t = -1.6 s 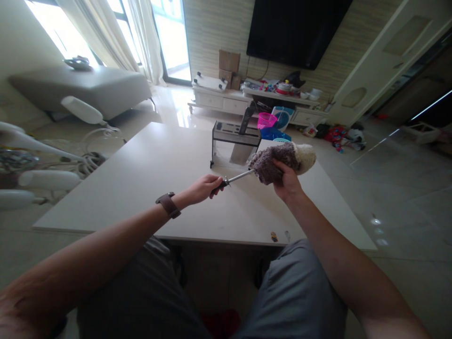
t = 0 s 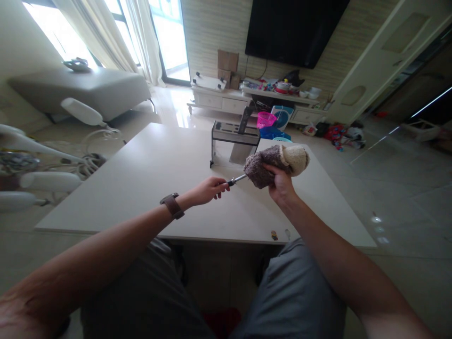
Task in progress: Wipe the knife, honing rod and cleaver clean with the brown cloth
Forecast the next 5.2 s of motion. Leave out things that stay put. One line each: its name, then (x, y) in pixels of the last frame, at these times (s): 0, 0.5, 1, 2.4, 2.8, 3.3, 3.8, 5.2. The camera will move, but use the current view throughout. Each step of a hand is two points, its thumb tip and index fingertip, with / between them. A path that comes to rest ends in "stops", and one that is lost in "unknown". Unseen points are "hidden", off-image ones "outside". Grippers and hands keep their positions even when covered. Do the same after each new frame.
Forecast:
brown and cream cloth: (275, 164) (287, 159) (283, 161) (275, 163) (287, 159) (285, 159) (258, 173) (288, 159)
black-handled honing rod: (242, 177) (243, 176) (242, 176) (245, 177) (247, 177) (244, 177) (231, 187) (244, 177)
right hand: (262, 164)/(269, 158) (275, 159)/(279, 154) (271, 160)/(276, 156) (263, 163)/(268, 158) (276, 158)/(279, 154) (273, 159)/(277, 154) (247, 174)/(254, 167) (275, 159)/(280, 154)

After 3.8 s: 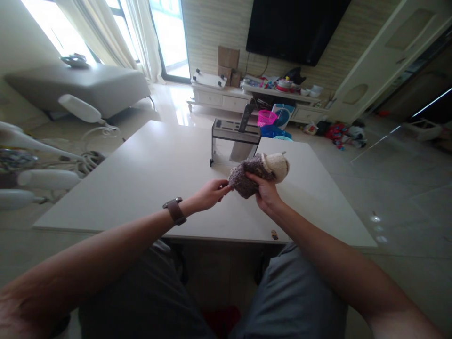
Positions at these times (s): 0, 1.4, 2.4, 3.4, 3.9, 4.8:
brown and cream cloth: (258, 172) (288, 159) (254, 174) (286, 158) (266, 166) (276, 162)
black-handled honing rod: (230, 186) (243, 177) (244, 176) (245, 177) (239, 182) (245, 177)
left hand: (234, 187)/(229, 195) (229, 185)/(227, 191) (236, 191)/(236, 187) (234, 191)/(229, 191) stops
right hand: (246, 173)/(253, 166) (275, 158)/(280, 153) (243, 174)/(248, 167) (276, 157)/(278, 153) (256, 167)/(259, 161) (264, 163)/(269, 158)

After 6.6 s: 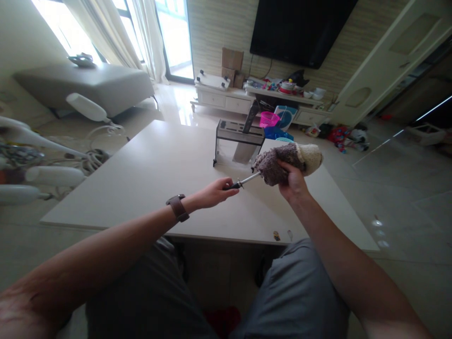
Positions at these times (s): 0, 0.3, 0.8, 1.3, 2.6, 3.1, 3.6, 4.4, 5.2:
brown and cream cloth: (287, 160) (289, 160) (270, 169) (264, 171) (256, 177) (279, 164) (287, 158) (304, 159) (299, 158)
black-handled honing rod: (252, 176) (251, 177) (242, 183) (236, 187) (249, 178) (249, 177) (251, 169) (250, 179) (183, 187)
left hand: (242, 191)/(233, 192) (239, 191)/(231, 194) (238, 186)/(233, 199) (239, 184)/(232, 199) (239, 194)/(237, 191) (242, 188)/(237, 194) (236, 180)/(237, 193) (236, 187)/(231, 198) (179, 197)/(168, 197)
right hand: (276, 161)/(280, 155) (278, 160)/(282, 154) (259, 170)/(264, 164) (254, 171)/(258, 165) (246, 178)/(252, 171) (268, 162)/(269, 159) (281, 157)/(281, 154) (299, 153)/(299, 151) (291, 154)/(291, 151)

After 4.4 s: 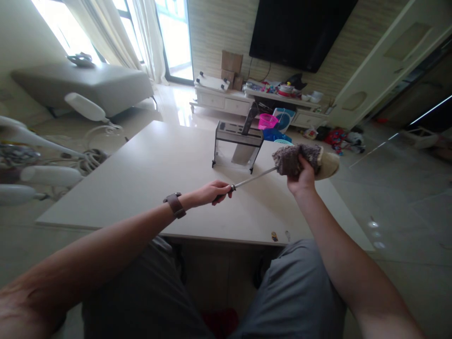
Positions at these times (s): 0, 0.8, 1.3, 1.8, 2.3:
brown and cream cloth: (302, 161) (297, 160) (292, 159) stops
black-handled honing rod: (249, 180) (183, 188) (194, 189) (193, 186) (194, 184)
left hand: (235, 187)/(231, 198) (179, 197)/(167, 197) (192, 204)/(183, 201) (196, 198)/(188, 198) (199, 189)/(187, 189)
right hand: (297, 155)/(297, 153) (289, 156)/(289, 153) (285, 158)/(287, 154) stops

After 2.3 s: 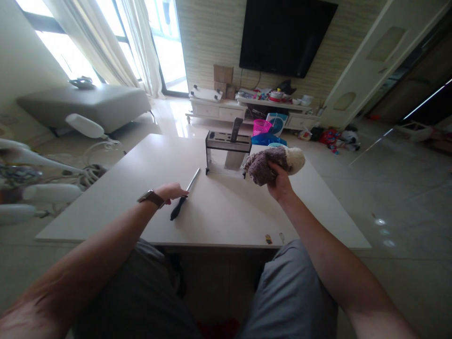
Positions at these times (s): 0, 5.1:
brown and cream cloth: (273, 163) (177, 172)
black-handled honing rod: (187, 192) (178, 202)
black-handled steel cleaver: (234, 150) (209, 164)
left hand: (192, 196)/(180, 197) (171, 155)/(189, 151)
right hand: (267, 163)/(268, 158) (218, 178)/(226, 183)

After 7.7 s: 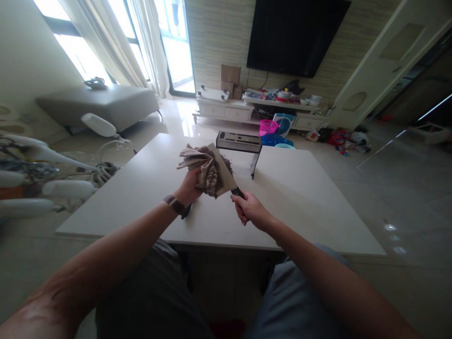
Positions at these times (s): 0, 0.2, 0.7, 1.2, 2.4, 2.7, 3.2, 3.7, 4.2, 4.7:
brown and cream cloth: hidden (193, 166) (206, 170) (200, 166) (190, 160) (185, 158) (195, 168) (194, 167) stops
black-handled steel cleaver: (227, 176) (223, 180) (235, 166) (230, 175) (229, 182) (233, 188) (232, 192) (233, 195) (233, 177) (226, 180)
right hand: (229, 196)/(234, 198) (228, 196)/(234, 200) (244, 185)/(245, 191) (237, 192)/(241, 196) (242, 196)/(247, 201) (251, 197)/(255, 202) (248, 200)/(251, 204) (246, 202)/(250, 206) (246, 191)/(249, 196) (234, 196)/(238, 200)

